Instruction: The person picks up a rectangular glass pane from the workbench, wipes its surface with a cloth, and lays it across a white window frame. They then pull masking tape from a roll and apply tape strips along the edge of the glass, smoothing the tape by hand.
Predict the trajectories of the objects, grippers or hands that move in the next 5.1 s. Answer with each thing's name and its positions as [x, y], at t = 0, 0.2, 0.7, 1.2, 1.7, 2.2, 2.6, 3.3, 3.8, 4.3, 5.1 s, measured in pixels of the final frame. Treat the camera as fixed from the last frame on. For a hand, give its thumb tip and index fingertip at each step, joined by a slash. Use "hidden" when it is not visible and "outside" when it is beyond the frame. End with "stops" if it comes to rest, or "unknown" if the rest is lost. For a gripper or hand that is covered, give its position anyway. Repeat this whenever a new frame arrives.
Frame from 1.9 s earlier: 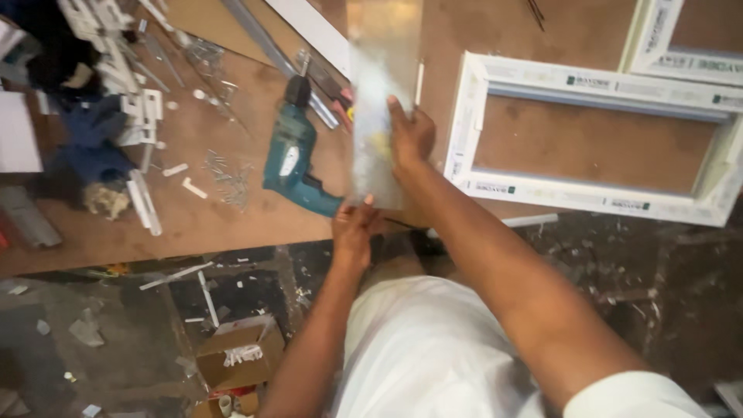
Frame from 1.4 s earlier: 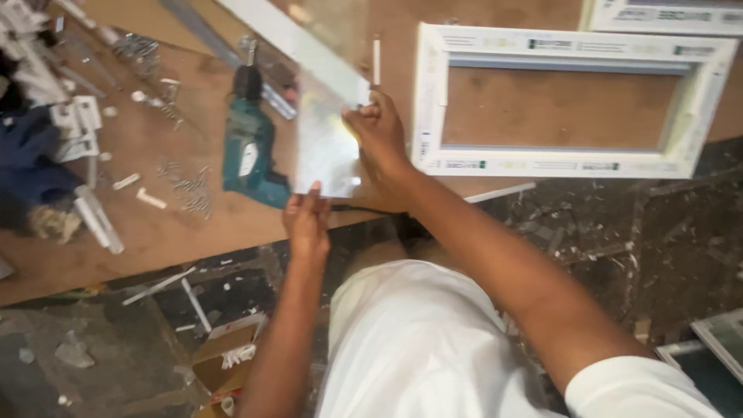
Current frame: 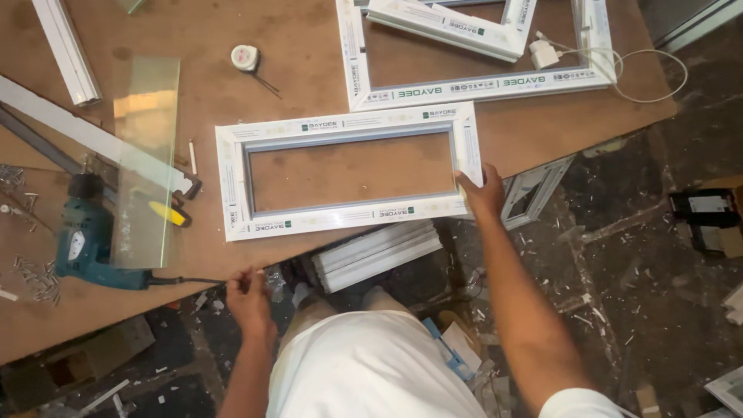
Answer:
left hand: [260, 272]/[253, 270] [266, 285]/[261, 281] [262, 310]/[257, 309] [275, 382]/[273, 382] [234, 379]/[232, 378] [160, 337]/[160, 333] [123, 395]/[126, 397] [169, 332]/[175, 327] [135, 317]/[139, 314] [110, 271]/[113, 269] [39, 218]/[36, 203]
right hand: [456, 171]/[477, 163] [455, 168]/[474, 161] [450, 154]/[465, 148] [378, 158]/[392, 144] [317, 207]/[324, 186] [249, 207]/[253, 180] [233, 206]/[236, 177] [233, 231]/[216, 202] [230, 213]/[225, 190] [233, 210]/[227, 187] [220, 219]/[218, 179]

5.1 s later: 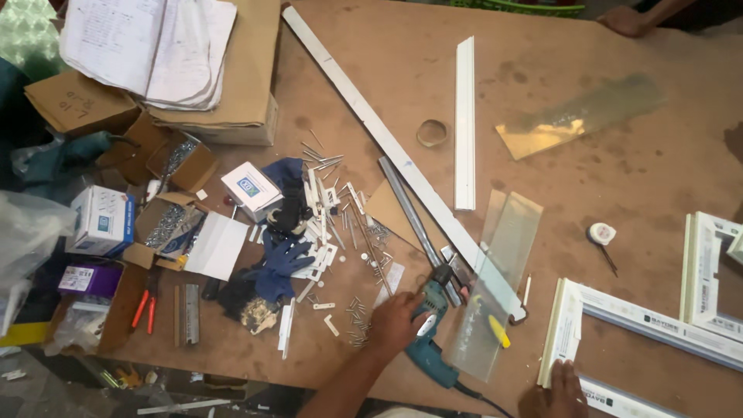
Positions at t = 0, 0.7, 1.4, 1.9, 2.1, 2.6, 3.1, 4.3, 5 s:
long rectangular frosted glass panes (stacked): [497, 284] [497, 284] [494, 283] [514, 293] [517, 288] [505, 284] [507, 297] [507, 305] [518, 287]
dark blue work gloves: [280, 265] [280, 265] [280, 265] [280, 265] [280, 265] [280, 265] [282, 240] [412, 55] hidden
left hand: [428, 317]/[422, 298] [431, 331]/[428, 314] [450, 352]/[441, 344] [499, 372]/[499, 366] [503, 371]/[495, 366] [428, 330]/[416, 320] [307, 256]/[295, 226] [420, 70]/[412, 21] [468, 401]/[468, 382]
right hand: [533, 379]/[558, 348] [537, 395]/[559, 370] [488, 365]/[481, 355] [523, 357]/[518, 357] [524, 358]/[526, 360] [507, 362]/[501, 358] [514, 390]/[526, 373] outside [521, 371]/[541, 364]

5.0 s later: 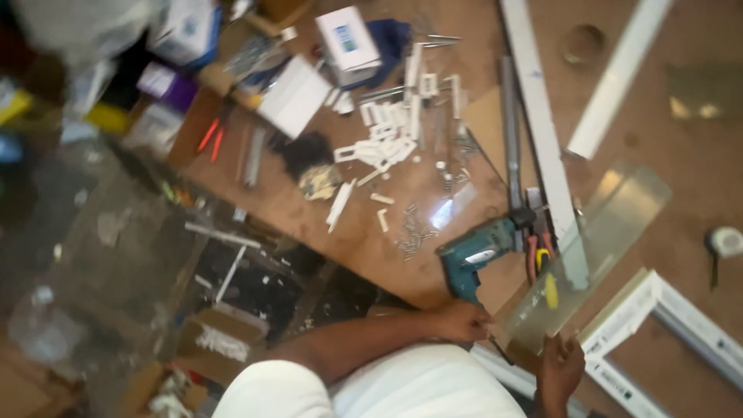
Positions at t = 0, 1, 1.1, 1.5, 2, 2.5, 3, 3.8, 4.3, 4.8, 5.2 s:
long rectangular frosted glass panes (stacked): [584, 258] [591, 236] [591, 237] [593, 240] [579, 256] [643, 208] [593, 250] [590, 288] [587, 279] [591, 287] [588, 280]
left hand: [485, 337]/[490, 322] [533, 310]/[517, 290] [535, 308]/[518, 291] [531, 305]/[523, 291] [519, 337]/[520, 321] [673, 286]/[640, 199] [665, 331]/[664, 305] [632, 363]/[632, 336] [636, 362]/[630, 337] [633, 356]/[629, 328] [634, 351]/[633, 324]
right hand: [549, 334]/[570, 336] [548, 310]/[546, 311] [550, 309]/[554, 311] [580, 310]/[562, 297] [603, 262]/[594, 256] [629, 314]/[642, 295] [581, 311]/[588, 296] [597, 330]/[611, 304] [598, 328]/[612, 303] [690, 349]/[649, 284] outside

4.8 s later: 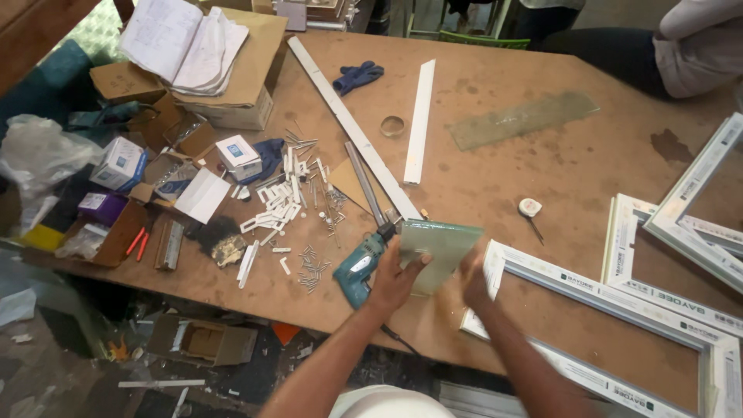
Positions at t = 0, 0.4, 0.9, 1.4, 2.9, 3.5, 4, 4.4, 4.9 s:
long rectangular frosted glass panes (stacked): [435, 255] [432, 252] [432, 256] [430, 251] [426, 258] [408, 245] [443, 234] [498, 296] [528, 311]
left hand: [428, 258]/[422, 242] [427, 254]/[422, 238] [429, 256]/[424, 242] [426, 252]/[420, 238] [423, 259]/[418, 241] [411, 253]/[404, 242] [453, 197]/[443, 191] [489, 254]/[468, 242] [402, 228]/[403, 235]
right hand: [485, 256]/[457, 232] [607, 49]/[541, 51] [578, 28]/[521, 35] [526, 57]/[501, 63] [498, 311]/[485, 308] [417, 306]/[435, 277] [457, 298]/[459, 299] [507, 345]/[510, 363] [532, 343]/[536, 358]

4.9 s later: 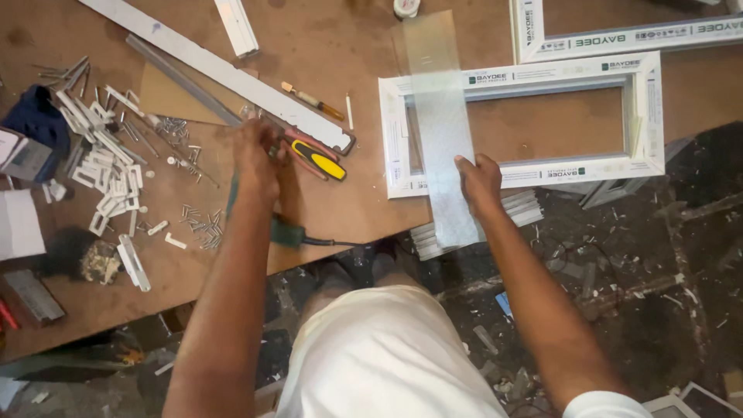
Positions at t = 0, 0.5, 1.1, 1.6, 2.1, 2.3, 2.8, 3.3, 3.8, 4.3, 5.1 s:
long rectangular frosted glass panes (stacked): [442, 130] [443, 132] [438, 150] [437, 147] [431, 153] [433, 149] [435, 148] [432, 145] [519, 125] [594, 113] [588, 122]
left hand: [258, 116]/[267, 123] [370, 142]/[364, 134] [415, 234]/[417, 235] [390, 206]/[388, 199] [405, 174]/[400, 159] [402, 174]/[398, 158] unknown
right hand: [457, 160]/[465, 173] [454, 160]/[466, 167] [445, 192]/[459, 203] [467, 163]/[474, 155] [443, 150]/[443, 129] [446, 149]/[439, 141] [448, 134]/[450, 138] [441, 131]/[438, 134] [529, 110]/[525, 113] [599, 93]/[586, 96] [587, 109]/[602, 98]

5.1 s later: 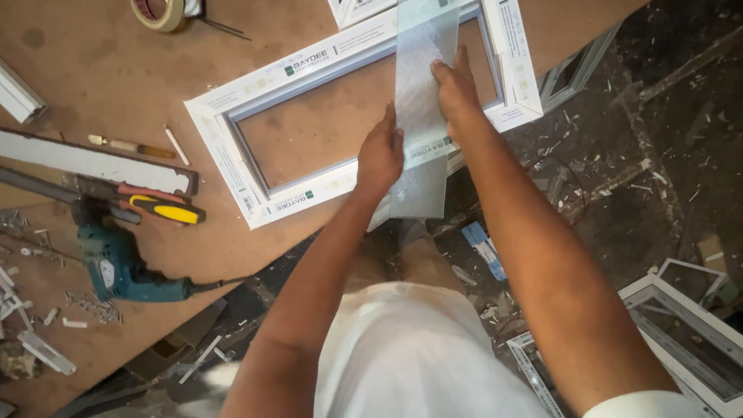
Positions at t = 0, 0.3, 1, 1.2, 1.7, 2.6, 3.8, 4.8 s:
long rectangular frosted glass panes (stacked): [423, 87] [430, 84] [432, 91] [432, 90] [411, 105] [411, 105] [420, 87] [426, 86]
roll of beige masking tape: [157, 8] [157, 8] [157, 8] [157, 8] [157, 8] [242, 58] [442, 222] [464, 230]
left hand: [400, 131]/[390, 101] [381, 166]/[381, 156] [388, 201]/[392, 188] [390, 205]/[393, 191] [186, 33]/outside [252, 111]/[246, 100] [386, 196]/[389, 192] [382, 173]/[377, 166]
right hand: [436, 57]/[459, 31] [479, 134]/[487, 116] [436, 192]/[427, 183] [437, 193]/[428, 183] [517, 246]/[519, 239] [459, 263]/[456, 255] [432, 200]/[429, 199] [457, 209]/[453, 205]

